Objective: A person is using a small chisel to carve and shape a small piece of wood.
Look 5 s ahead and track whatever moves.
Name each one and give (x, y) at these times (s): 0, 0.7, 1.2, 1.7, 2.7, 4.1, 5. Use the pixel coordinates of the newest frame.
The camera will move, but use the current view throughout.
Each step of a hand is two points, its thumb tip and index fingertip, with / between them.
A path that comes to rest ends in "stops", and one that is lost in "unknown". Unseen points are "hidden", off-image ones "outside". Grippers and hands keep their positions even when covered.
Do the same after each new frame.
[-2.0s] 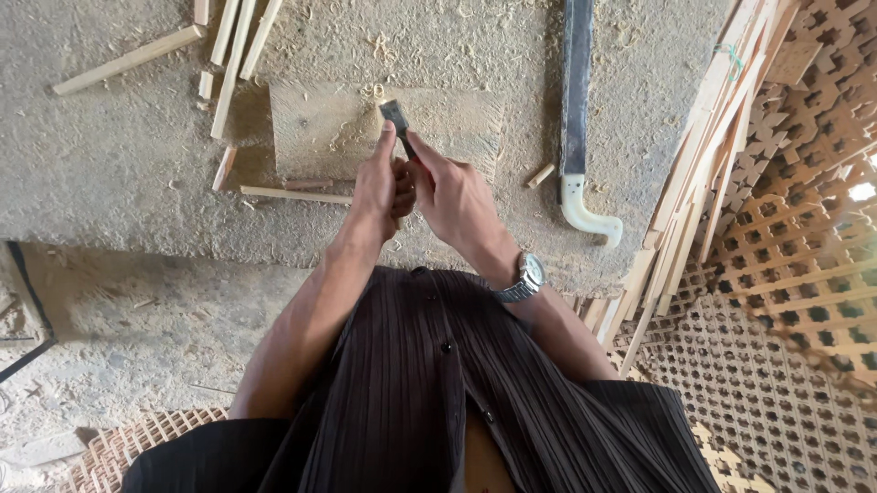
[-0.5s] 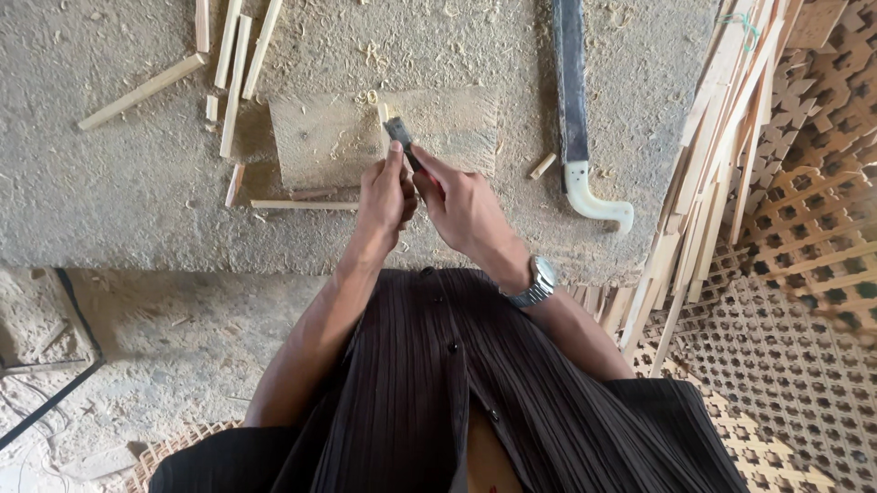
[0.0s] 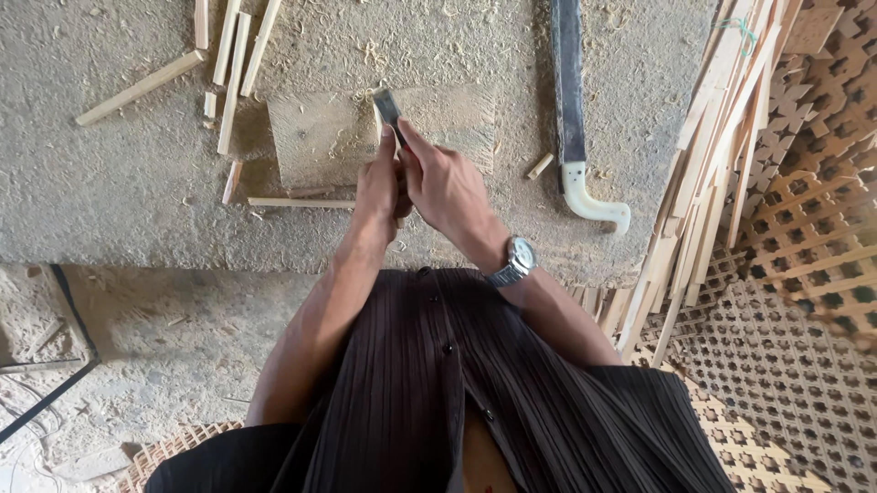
red-handled chisel: (399, 133) (407, 153) (398, 129) (405, 161) (407, 147) (404, 144) (400, 127)
small wooden stick: (382, 129) (386, 126) (381, 128) (385, 140) (383, 135) (393, 154) (390, 136)
right hand: (407, 156)/(397, 127) (417, 180)/(406, 150) (407, 150)/(397, 122) (417, 183)/(406, 154) (415, 174)/(405, 143) (414, 163)/(399, 138) (406, 147)/(396, 118)

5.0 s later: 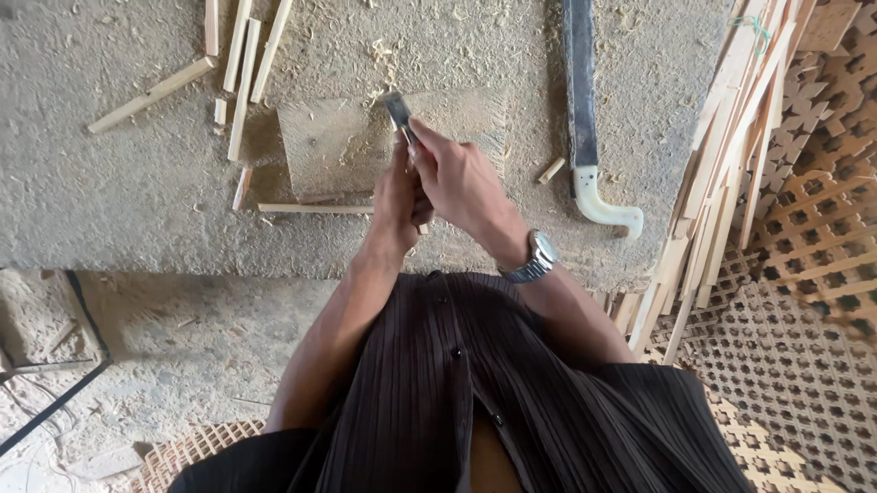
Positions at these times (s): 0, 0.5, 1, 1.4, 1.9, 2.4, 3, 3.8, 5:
red-handled chisel: (410, 134) (422, 161) (415, 156) (415, 154) (414, 163) (406, 156) (402, 133) (411, 148) (404, 148)
small wooden stick: (400, 142) (402, 167) (393, 146) (393, 145) (402, 166) (393, 138) (388, 128) stops
left hand: (399, 131)/(420, 182) (402, 137)/(406, 182) (401, 138)/(399, 189) (402, 134)/(402, 185) (403, 138)/(408, 178) (399, 140)/(418, 174) (394, 128)/(416, 178) (393, 129)/(406, 182) (394, 133)/(419, 183)
right hand: (416, 154)/(406, 125) (436, 181)/(420, 158) (428, 176)/(416, 151) (427, 176)/(415, 151) (428, 187)/(414, 163) (416, 181)/(404, 152) (414, 153)/(404, 127) (419, 173)/(409, 145) (413, 172)/(403, 146)

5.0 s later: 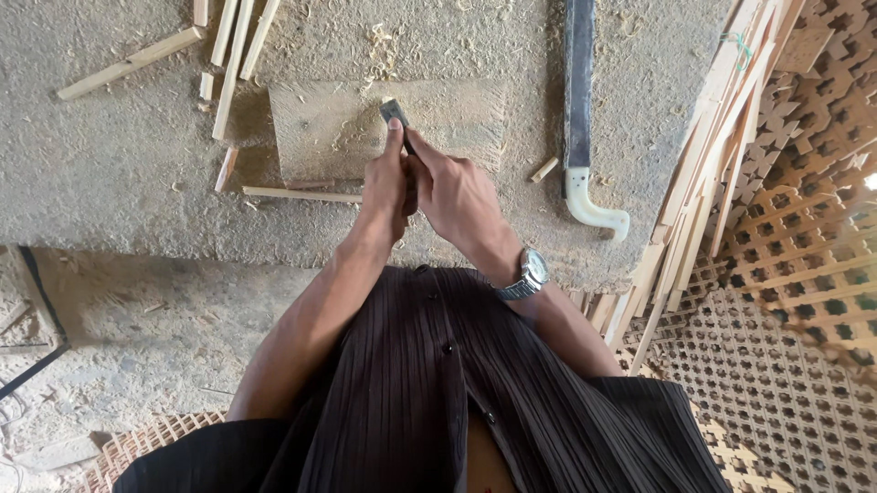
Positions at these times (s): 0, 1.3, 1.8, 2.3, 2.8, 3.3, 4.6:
red-handled chisel: (407, 140) (454, 183) (449, 179) (438, 157) (443, 153) (441, 156) (437, 158)
small wooden stick: (389, 123) (393, 139) (401, 131) (401, 131) (409, 144) (413, 129) (413, 133)
left hand: (397, 124)/(418, 176) (391, 172)/(393, 125) (401, 172)/(402, 127) (407, 151)/(391, 114) (413, 146)/(417, 143) (422, 131)/(436, 158) (420, 134)/(433, 167)
right hand: (416, 165)/(406, 138) (452, 231)/(461, 172) (456, 217)/(455, 167) (443, 194)/(440, 143) (453, 192)/(447, 143) (448, 191)/(442, 151) (450, 194)/(434, 156)

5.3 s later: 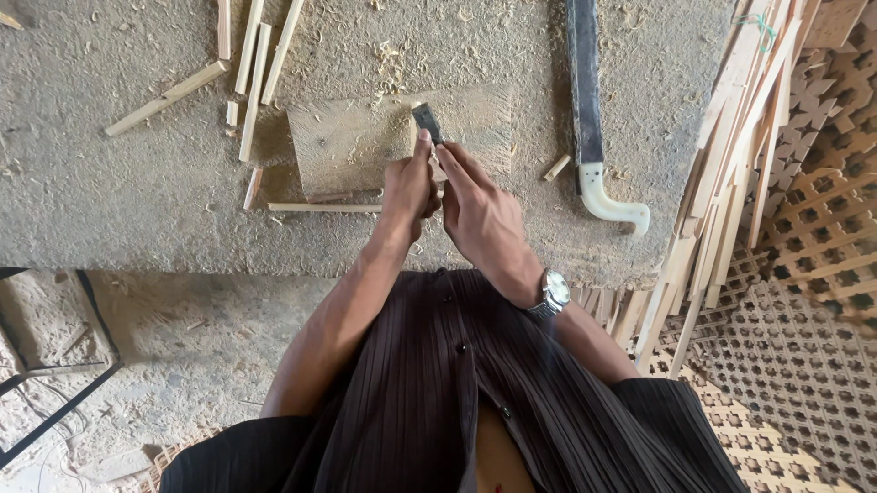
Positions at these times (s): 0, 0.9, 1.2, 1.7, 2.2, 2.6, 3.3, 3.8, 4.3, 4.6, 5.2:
red-handled chisel: (438, 142) (439, 146) (438, 144) (440, 152) (447, 168) (442, 156) (438, 148) (447, 168) (442, 160) (442, 161) (447, 176)
small wooden stick: (430, 156) (431, 158) (422, 147) (425, 170) (427, 153) (424, 145) (421, 150) (427, 150) (426, 148) (431, 168) (426, 177)
left hand: (425, 129)/(431, 178) (423, 135)/(432, 182) (421, 134)/(434, 189) (418, 140)/(442, 175) (432, 152)/(443, 180) (429, 144)/(440, 181) (429, 138)/(432, 192) (428, 148)/(441, 179) (428, 145)/(440, 194) (428, 143)/(438, 194) (421, 147)/(441, 176)
right hand: (459, 190)/(436, 153) (457, 190)/(435, 154) (453, 189)/(434, 152) (455, 187)/(440, 148) (463, 205)/(447, 168) (460, 199)/(439, 163) (453, 186)/(432, 151) (462, 207)/(441, 169) (455, 206)/(438, 167) (456, 203)/(439, 164) (462, 204)/(446, 170)

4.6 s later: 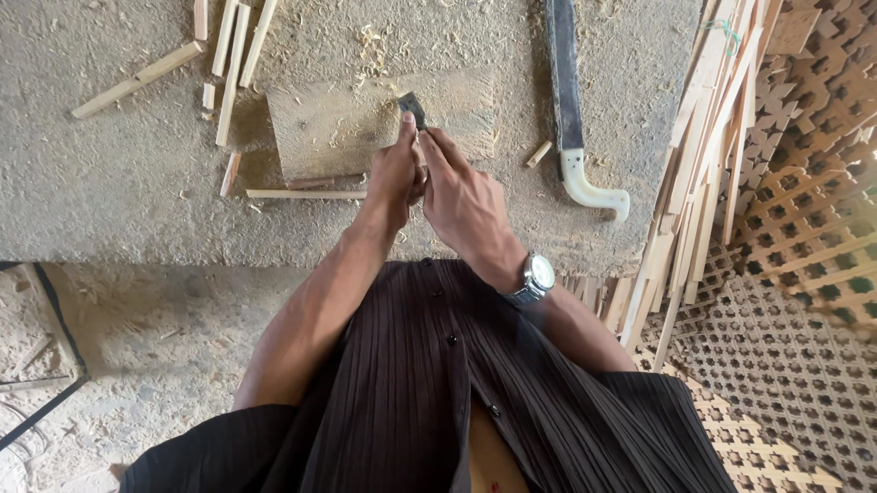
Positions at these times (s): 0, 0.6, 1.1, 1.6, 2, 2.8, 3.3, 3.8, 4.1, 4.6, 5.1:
small wooden stick: (412, 142) (407, 152) (406, 135) (403, 117) (400, 116) (407, 122) (404, 116) (404, 120) (403, 120) (414, 157) (409, 133)
left hand: (409, 117)/(420, 169) (402, 121)/(423, 152) (409, 119)/(420, 157) (408, 110)/(408, 160) (403, 107)/(412, 162) (411, 124)/(425, 155) (411, 117)/(422, 160) (410, 112)/(418, 164) (409, 112)/(419, 163) (408, 132)/(422, 151) (414, 123)/(422, 159)

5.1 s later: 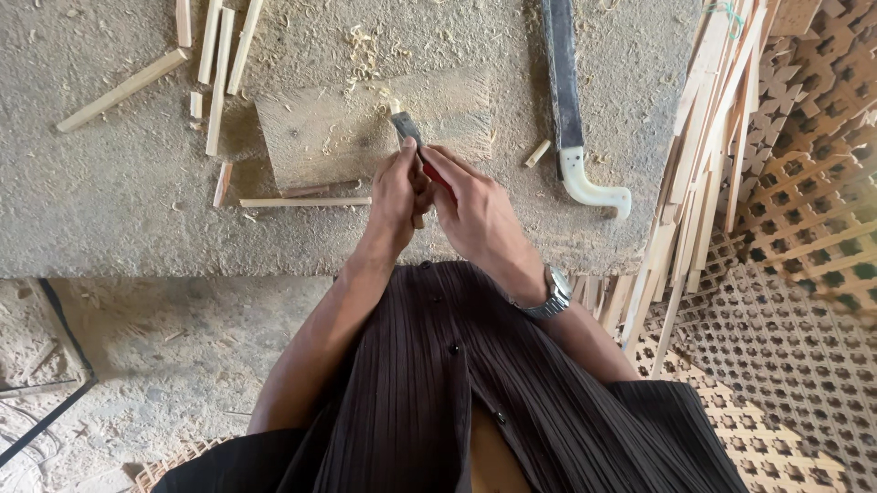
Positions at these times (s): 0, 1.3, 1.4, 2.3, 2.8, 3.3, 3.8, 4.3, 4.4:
red-handled chisel: (421, 153) (420, 146) (418, 141) (418, 142) (416, 140) (421, 151) (418, 140) (411, 128) (417, 140)
left hand: (411, 137)/(420, 173) (403, 131)/(398, 178) (403, 127)/(396, 178) (405, 127)/(405, 174) (403, 125)/(405, 177) (403, 133)/(404, 172) (404, 124)/(401, 175) (397, 125)/(406, 179) (384, 131)/(407, 167)
right hand: (439, 191)/(422, 151) (442, 184)/(420, 148) (440, 181)/(418, 145) (436, 184)/(413, 147) (438, 180)/(415, 145) (441, 186)/(417, 150) (439, 178)/(417, 146) (430, 169)/(409, 133) (432, 174)/(417, 139)

